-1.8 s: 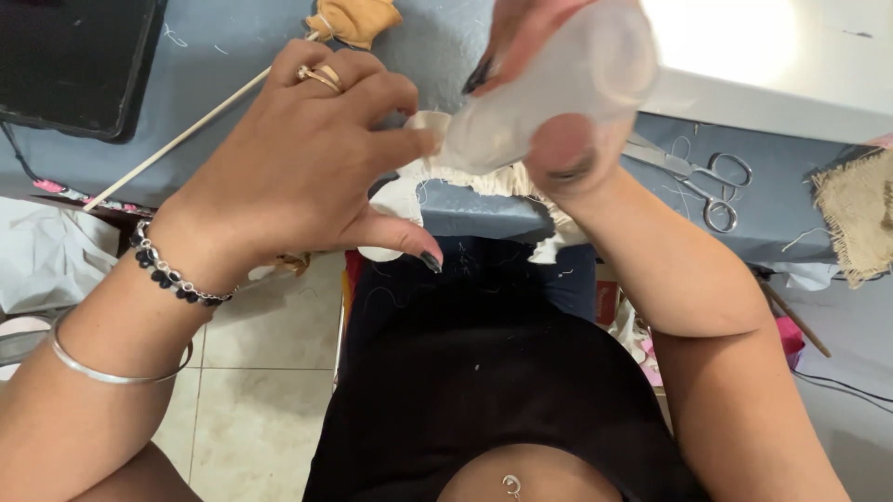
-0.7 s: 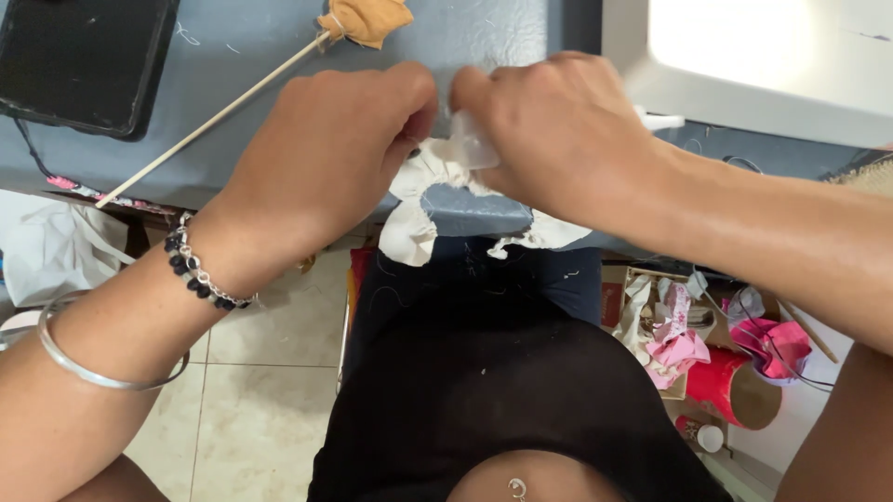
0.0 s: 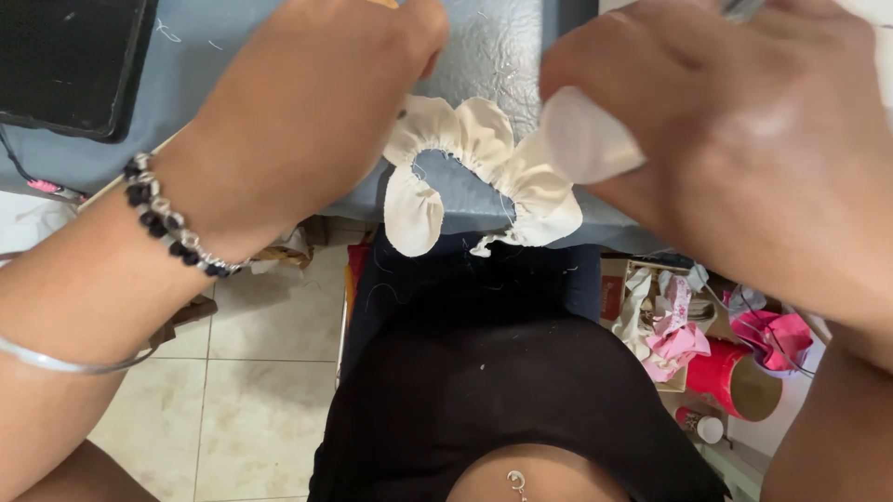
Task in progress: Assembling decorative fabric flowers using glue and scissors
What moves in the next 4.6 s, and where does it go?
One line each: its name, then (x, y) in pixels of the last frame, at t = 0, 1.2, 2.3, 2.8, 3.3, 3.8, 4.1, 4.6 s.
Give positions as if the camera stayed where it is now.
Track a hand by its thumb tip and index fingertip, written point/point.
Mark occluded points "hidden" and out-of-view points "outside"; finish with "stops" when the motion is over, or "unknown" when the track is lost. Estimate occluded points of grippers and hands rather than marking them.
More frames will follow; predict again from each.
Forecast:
clear plastic glue bottle: (600, 132) (551, 52) (560, 66) (583, 69) (608, 99) (642, 117) (612, 87) (654, 119)
cream gathered fabric petal strip: (481, 139) (491, 159) (498, 175) (472, 118) (480, 131) (479, 127) (476, 121) (480, 117)
left hand: (326, 73)/(387, 88) (391, 134)/(392, 177) (403, 137)/(394, 176) (389, 97)/(392, 135) (519, 250)/(498, 205) (541, 261)/(493, 190) (538, 251)/(496, 186) (553, 254)/(508, 182)
right hand: (536, 100)/(573, 101) (517, 69)/(550, 11) (460, 165)/(514, 101) (489, 176)/(526, 106) (552, 188)/(549, 115) (589, 224)/(565, 124) (530, 183)/(560, 106) (584, 233)/(593, 100)

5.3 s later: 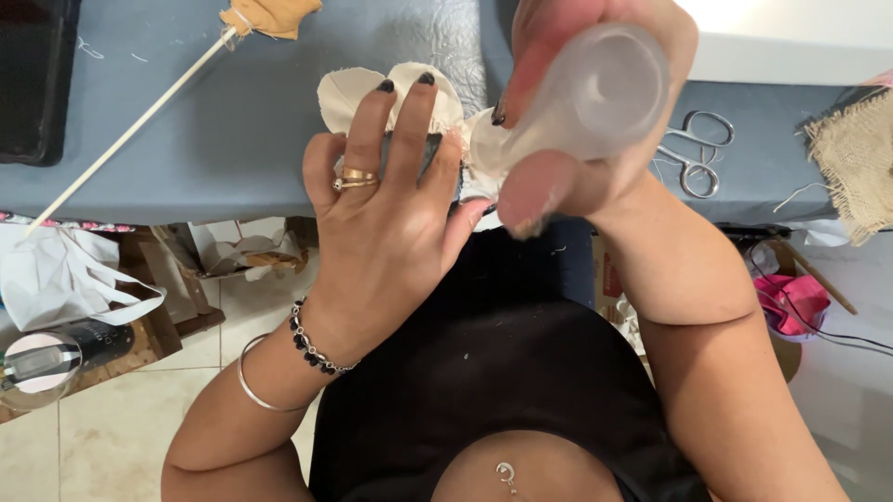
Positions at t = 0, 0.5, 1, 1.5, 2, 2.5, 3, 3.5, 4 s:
clear plastic glue bottle: (586, 100) (553, 104) (572, 130) (616, 81) (557, 84) (552, 88) (509, 57) (552, 87) (606, 56)
cream gathered fabric petal strip: (444, 109) (440, 91) (444, 102) (458, 105) (444, 85) (429, 91) stops
left hand: (487, 198)/(445, 141) (480, 201)/(437, 123) (462, 208)/(434, 129) (468, 185)/(423, 118) (472, 191)/(392, 89) (450, 196)/(416, 162) (446, 193)/(447, 206) (441, 193)/(451, 203) (438, 198)/(445, 217)
right hand: (522, 219)/(512, 96) (486, 212)/(495, 102) (522, 243)/(502, 123) (727, 118)/(625, 27) (529, 134)/(504, 70) (516, 145)/(498, 86) (572, 35)/(549, 43) (535, 127)/(510, 87) (647, 64)/(568, 51)

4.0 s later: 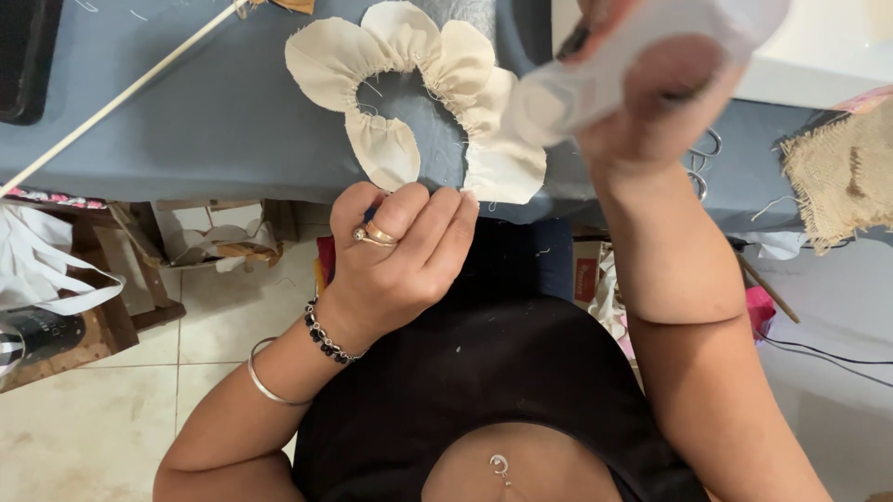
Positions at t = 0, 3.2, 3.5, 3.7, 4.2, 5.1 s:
cream gathered fabric petal strip: (460, 72) (477, 100) stops
left hand: (453, 187)/(458, 207) (522, 312)/(540, 289) (451, 296)/(454, 286) (422, 240)/(392, 254) (8, 116)/(75, 17) (282, 316)/(216, 324)

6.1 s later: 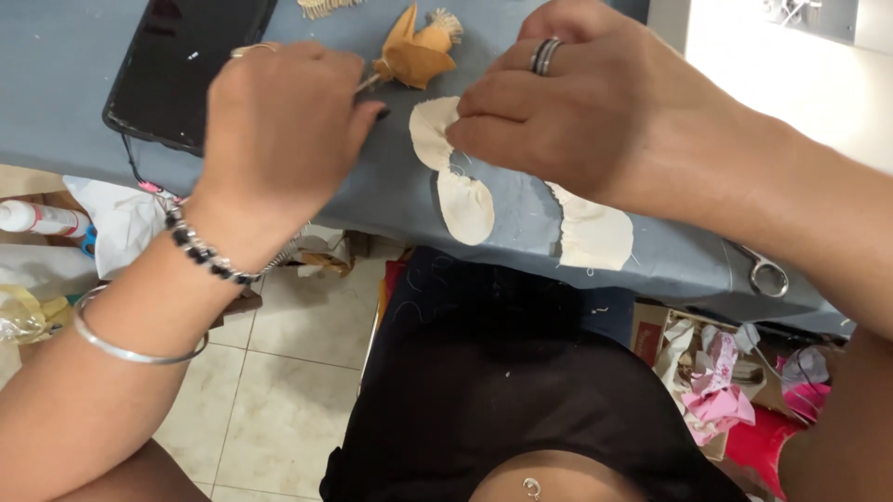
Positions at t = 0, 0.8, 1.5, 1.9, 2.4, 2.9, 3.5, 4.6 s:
cream gathered fabric petal strip: (558, 195) (568, 188) (506, 156) (533, 195) (507, 186) (500, 189) (501, 188) (486, 148)
orange fabric flower on a wooden stick: (374, 79) (151, 398) (330, 242) (364, 183) (360, 177) (354, 175) (352, 174) (347, 68)
left hand: (380, 112)/(338, 109) (122, 410)/(210, 340) (365, 262)/(381, 247) (388, 226)/(413, 221) (385, 221)/(392, 206) (383, 220)/(390, 209) (381, 217)/(383, 190) (332, 105)/(344, 88)
right hand: (499, 89)/(457, 117) (454, 102)/(475, 155) (367, 142)/(386, 136) (408, 145)/(405, 157) (406, 140)/(412, 152) (395, 143)/(398, 163) (398, 149)/(383, 163) (425, 66)/(372, 76)

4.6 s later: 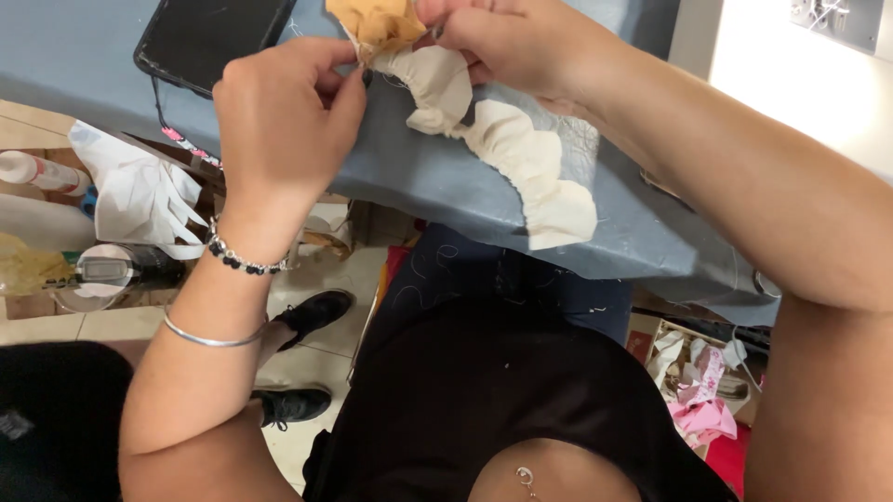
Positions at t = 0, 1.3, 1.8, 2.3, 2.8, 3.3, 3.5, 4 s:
orange fabric flower on a wooden stick: (370, 39) (363, 59) stops
left hand: (350, 76)/(363, 61) (585, 311)/(611, 283) (589, 326)/(603, 248) (599, 339)/(624, 279) (615, 347)/(634, 263) (622, 350)/(645, 274) stops
right hand: (445, 47)/(392, 51) (592, 303)/(606, 308) (594, 290)/(611, 287) (623, 298)/(617, 295) (653, 314)/(647, 318) (635, 317)/(644, 320) (629, 319)/(640, 323) (631, 326)/(641, 329)

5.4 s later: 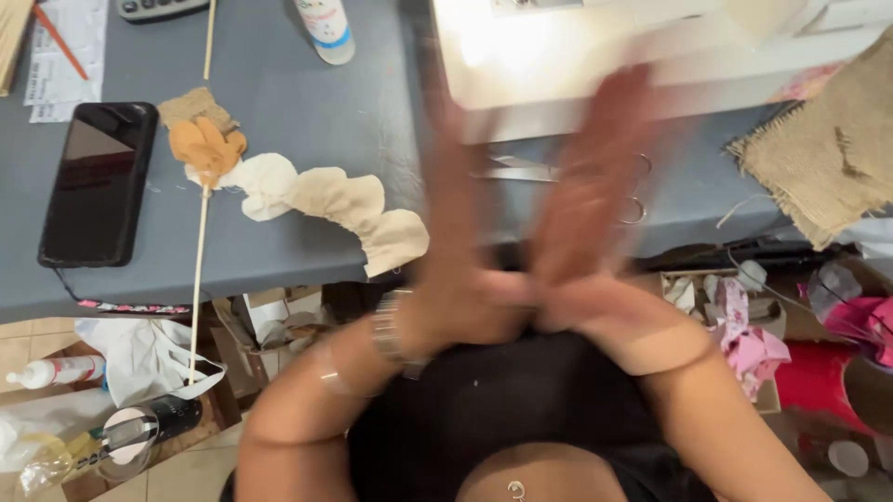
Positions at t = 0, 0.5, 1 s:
right hand: (511, 276)/(635, 212) (597, 336)/(621, 266) (631, 338)/(605, 341)

